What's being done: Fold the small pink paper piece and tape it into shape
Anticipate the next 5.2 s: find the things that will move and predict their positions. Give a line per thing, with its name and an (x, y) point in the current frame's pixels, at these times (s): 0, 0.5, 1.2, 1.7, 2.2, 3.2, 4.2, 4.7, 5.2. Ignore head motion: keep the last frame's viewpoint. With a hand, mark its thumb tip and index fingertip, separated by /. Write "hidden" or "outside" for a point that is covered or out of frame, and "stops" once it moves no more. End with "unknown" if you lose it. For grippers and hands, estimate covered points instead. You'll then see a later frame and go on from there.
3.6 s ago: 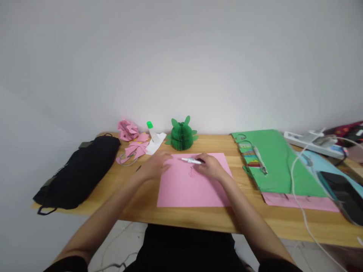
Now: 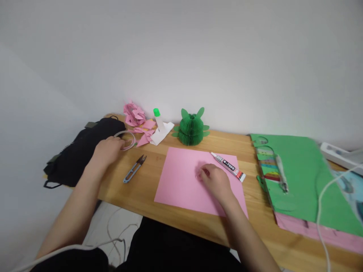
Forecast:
white tape roll: hidden (109, 134) (135, 141) (126, 143) (103, 142) (128, 170) (153, 171) (194, 167) (196, 166)
blue thread snips: (134, 169) (134, 169) (134, 169) (134, 169) (134, 169) hidden (160, 168) (202, 161) (217, 161)
right hand: (198, 171)/(201, 173) (198, 170)/(201, 173) (157, 153)/(158, 147) (138, 146)/(140, 143) (137, 139)/(140, 133) (152, 190)/(155, 191) (154, 173)/(156, 174) (194, 158)/(193, 162) (206, 162)/(205, 168)

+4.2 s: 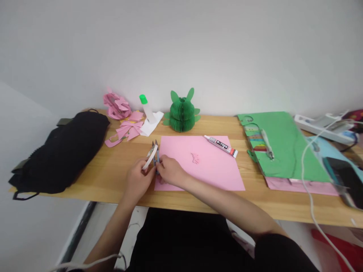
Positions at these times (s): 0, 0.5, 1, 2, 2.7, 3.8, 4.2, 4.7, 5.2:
white tape roll: (150, 157) (193, 145) (194, 147) (199, 149) (207, 116) (187, 112) (186, 125) stops
blue thread snips: (157, 156) (199, 142) (215, 139) (215, 141) (243, 109) (225, 120) (221, 124) stops
left hand: (154, 166)/(145, 174) (193, 153)/(190, 158) (198, 161)/(193, 160) (196, 162)/(201, 161) (203, 142)/(206, 133) (200, 124)/(198, 112) (206, 129)/(205, 118) (206, 130)/(206, 119) (207, 131)/(206, 120)
right hand: (151, 163)/(152, 164) (191, 140)/(190, 146) (204, 141)/(203, 148) (205, 136)/(206, 151) (207, 120)/(208, 128) (227, 114)/(223, 126) (224, 117)/(219, 132) (226, 118)/(221, 134) (224, 118)/(223, 136)

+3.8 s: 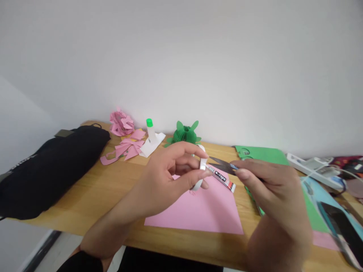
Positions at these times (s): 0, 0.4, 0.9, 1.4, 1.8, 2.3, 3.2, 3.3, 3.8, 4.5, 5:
white tape roll: (199, 168) (197, 179) (197, 180) (197, 180) (199, 173) (150, 180) (111, 186) stops
blue thread snips: (230, 168) (226, 171) (226, 172) (225, 171) (227, 172) (227, 162) (219, 176) (218, 177) (214, 185) stops
small folded pink paper piece: (193, 189) (193, 189) (193, 189) (193, 189) (193, 189) (193, 189) (192, 183) (191, 182) (223, 163) (220, 159) (226, 166)
left hand: (208, 172)/(206, 160) (213, 178)/(212, 166) (212, 178)/(213, 167) (213, 180)/(213, 169) (209, 175)/(209, 155) unknown
right hand: (233, 166)/(226, 172) (229, 168)/(223, 178) (231, 170)/(225, 180) (230, 169)/(227, 182) (229, 172)/(219, 173) (225, 160)/(227, 169) (188, 182)/(192, 183) (191, 179)/(194, 182) (231, 152)/(231, 157) (227, 160)/(224, 158) (235, 159)/(231, 165)

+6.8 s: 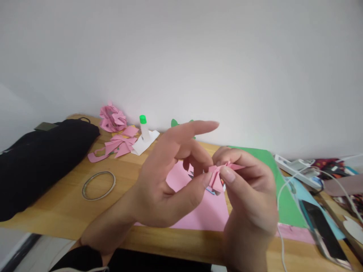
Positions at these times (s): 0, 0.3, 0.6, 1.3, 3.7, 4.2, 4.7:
small folded pink paper piece: (219, 175) (218, 175) (218, 172) (210, 148) (217, 153) stops
left hand: (210, 176)/(224, 126) (212, 176)/(227, 129) (209, 170)/(218, 128) (199, 154)/(217, 150) (201, 161)/(235, 158) (202, 165)/(218, 124) unknown
right hand: (219, 169)/(219, 171) (220, 169)/(221, 173) (223, 167)/(222, 162) (212, 164)/(212, 158) (212, 169)/(218, 168) (211, 170)/(218, 169) (211, 171)/(218, 172)

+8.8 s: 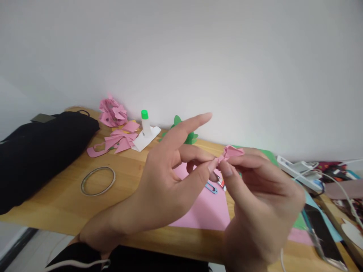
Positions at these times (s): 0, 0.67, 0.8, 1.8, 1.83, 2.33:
small folded pink paper piece: (228, 155) (225, 164) (223, 169) (225, 170) (225, 170) (229, 169)
right hand: (220, 166)/(225, 160) (249, 157)/(232, 158) (230, 164)/(225, 166) (234, 166)/(233, 173) (234, 166)/(233, 172) (239, 165)/(236, 173)

